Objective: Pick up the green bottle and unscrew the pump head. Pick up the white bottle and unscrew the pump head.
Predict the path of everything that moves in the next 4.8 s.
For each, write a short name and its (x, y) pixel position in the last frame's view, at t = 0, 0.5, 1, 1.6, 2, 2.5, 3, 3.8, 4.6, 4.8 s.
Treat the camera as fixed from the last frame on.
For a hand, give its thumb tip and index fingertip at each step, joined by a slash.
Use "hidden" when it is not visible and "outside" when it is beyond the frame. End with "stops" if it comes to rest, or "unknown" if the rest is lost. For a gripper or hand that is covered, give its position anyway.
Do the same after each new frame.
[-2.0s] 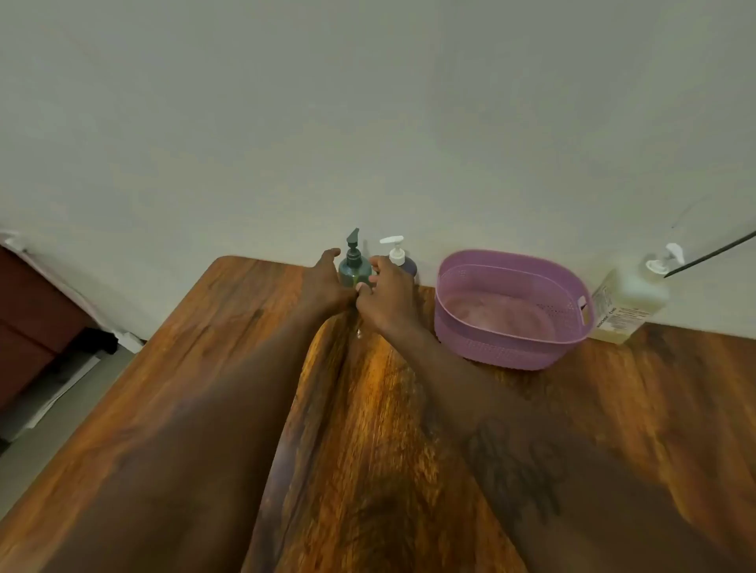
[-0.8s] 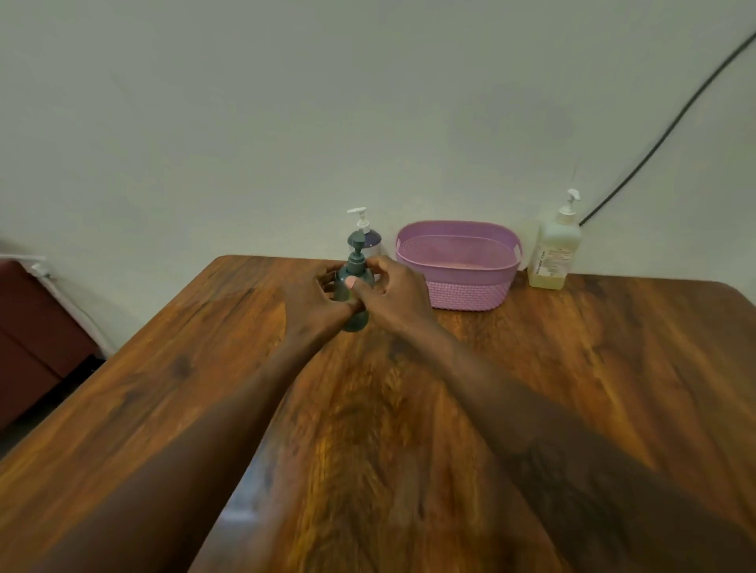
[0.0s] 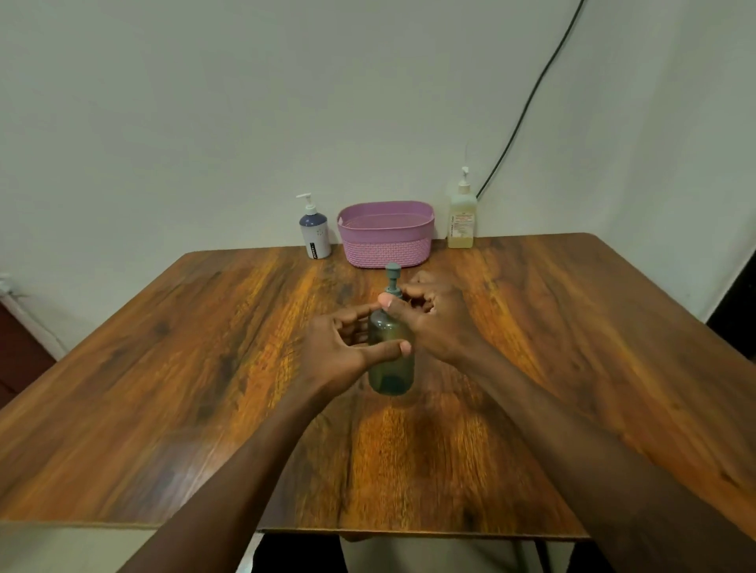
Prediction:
green bottle: (391, 352) (383, 354) (377, 352) (362, 352) (336, 362) (322, 362) (322, 364) (317, 352) stops
green pump head with yellow tube: (393, 285) (391, 296) (380, 299) (369, 295) (376, 275) (378, 305) (369, 379) (367, 386) stops
left hand: (405, 346)/(381, 306) (405, 350)/(372, 301) (397, 352)/(366, 305) (382, 350)/(358, 304) (347, 367)/(322, 323) (331, 369)/(307, 326) (336, 379)/(307, 331) (350, 318)/(311, 266) (473, 229)/(451, 206) (472, 221)/(454, 205)
right hand: (384, 294)/(388, 308) (381, 318)/(385, 278) (368, 324)/(376, 287) (348, 314)/(360, 295) (365, 291)/(369, 266) (370, 323)/(366, 292) (373, 385)/(347, 378) (372, 358)/(358, 320) (466, 229)/(485, 214) (463, 223)/(482, 208)

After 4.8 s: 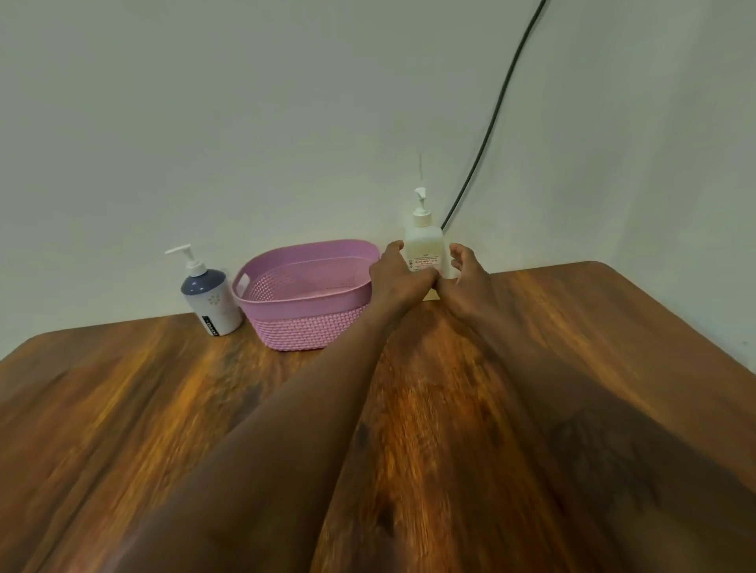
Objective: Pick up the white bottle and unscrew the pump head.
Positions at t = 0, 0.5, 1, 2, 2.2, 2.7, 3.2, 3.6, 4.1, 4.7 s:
white bottle: (425, 259) (424, 265) (447, 343) outside outside outside outside outside outside outside
white pump head with tube: (422, 209) (422, 209) (444, 257) hidden hidden hidden outside outside outside hidden
left hand: (438, 272)/(409, 245) (431, 271)/(417, 253) (452, 349)/(427, 293) outside outside outside outside outside outside outside/(321, 548)
right hand: (426, 272)/(451, 245) (420, 268)/(439, 237) (444, 340)/(459, 297) outside outside outside outside outside outside outside

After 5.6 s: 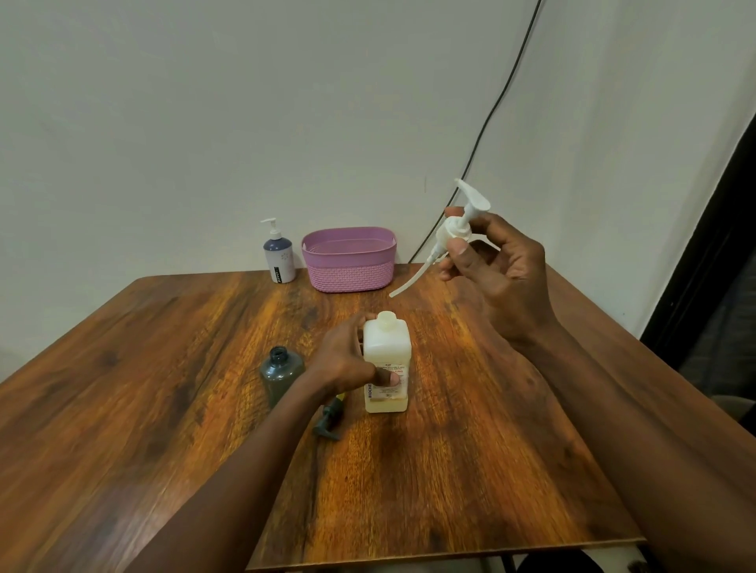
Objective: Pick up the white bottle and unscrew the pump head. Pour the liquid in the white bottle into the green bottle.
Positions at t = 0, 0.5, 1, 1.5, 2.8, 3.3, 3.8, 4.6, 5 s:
white bottle: (387, 363) (390, 364) (390, 365) (389, 365) (365, 323) (363, 324) (364, 322) (364, 317) (365, 315)
white pump head with tube: (455, 229) (443, 374) (442, 393) stops
left hand: (391, 377)/(376, 319) (396, 381)/(377, 319) (393, 383)/(374, 317) (334, 360)/(309, 302) (341, 376)/(308, 320) (339, 380)/(312, 325) (339, 379)/(309, 324) (336, 386)/(309, 333) (337, 387)/(309, 334)
right hand: (452, 246)/(449, 222) (448, 375)/(430, 368) (458, 399)/(432, 389) (387, 378)/(404, 309) (355, 344)/(373, 290) (357, 343)/(366, 290) (363, 341)/(366, 288) (365, 337)/(366, 283) (365, 334)/(367, 280)

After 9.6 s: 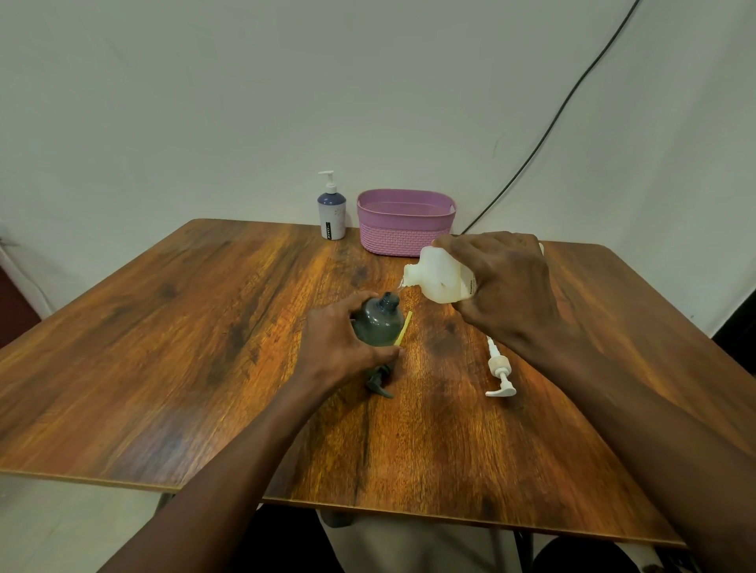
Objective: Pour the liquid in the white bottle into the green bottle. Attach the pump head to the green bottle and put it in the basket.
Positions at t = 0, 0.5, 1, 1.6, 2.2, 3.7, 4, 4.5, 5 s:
green bottle: (378, 326) (380, 325) (381, 324) (381, 325) (380, 325) (317, 339) (315, 339) (333, 337) (341, 337)
green pump head with yellow tube: (382, 371) (382, 371) (382, 371) (382, 371) (382, 371) (382, 371) (369, 321) (394, 247) (376, 270)
white bottle: (444, 275) (446, 274) (446, 273) (445, 276) (441, 281) (450, 340) stops
left hand: (403, 350)/(382, 292) (404, 350)/(383, 291) (406, 350)/(385, 292) (405, 349)/(384, 292) (406, 350)/(382, 292) (346, 351)/(318, 297) (341, 354)/(314, 301) (362, 353)/(335, 299) (373, 354)/(345, 295)
right hand: (449, 298)/(448, 239) (449, 296)/(450, 238) (451, 296)/(448, 237) (451, 301)/(445, 242) (439, 302)/(444, 246) (388, 375)/(359, 369) (374, 325)/(363, 319) (414, 238)/(418, 221) (390, 262)/(392, 243)

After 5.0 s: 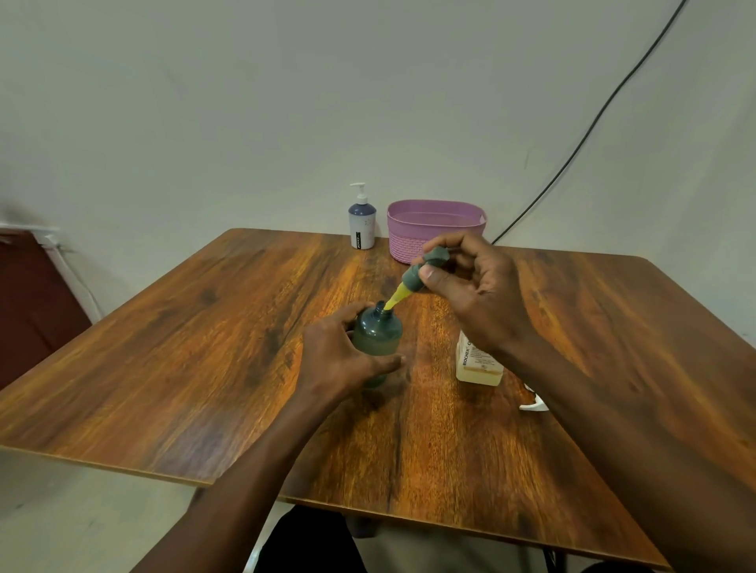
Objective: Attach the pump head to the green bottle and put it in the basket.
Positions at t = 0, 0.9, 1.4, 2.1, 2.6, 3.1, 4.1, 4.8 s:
green bottle: (377, 343) (410, 328) (417, 324) (419, 318) (422, 321) (431, 301) (417, 182) (409, 214)
green pump head with yellow tube: (416, 276) (428, 260) (435, 261) (435, 253) (442, 251) (452, 228) (424, 136) (414, 182)
left hand: (407, 360)/(380, 302) (447, 339)/(413, 289) (455, 335)/(416, 285) (458, 328)/(427, 264) (464, 332)/(429, 272) (473, 306)/(433, 253) (430, 177)/(407, 155) (413, 203)/(405, 198)
right hand: (427, 270)/(429, 251) (396, 266)/(431, 284) (391, 269)/(422, 251) (415, 285)/(428, 231) (418, 265)/(424, 223) (416, 228)/(459, 240) (415, 148)/(423, 136) (405, 198)/(413, 191)

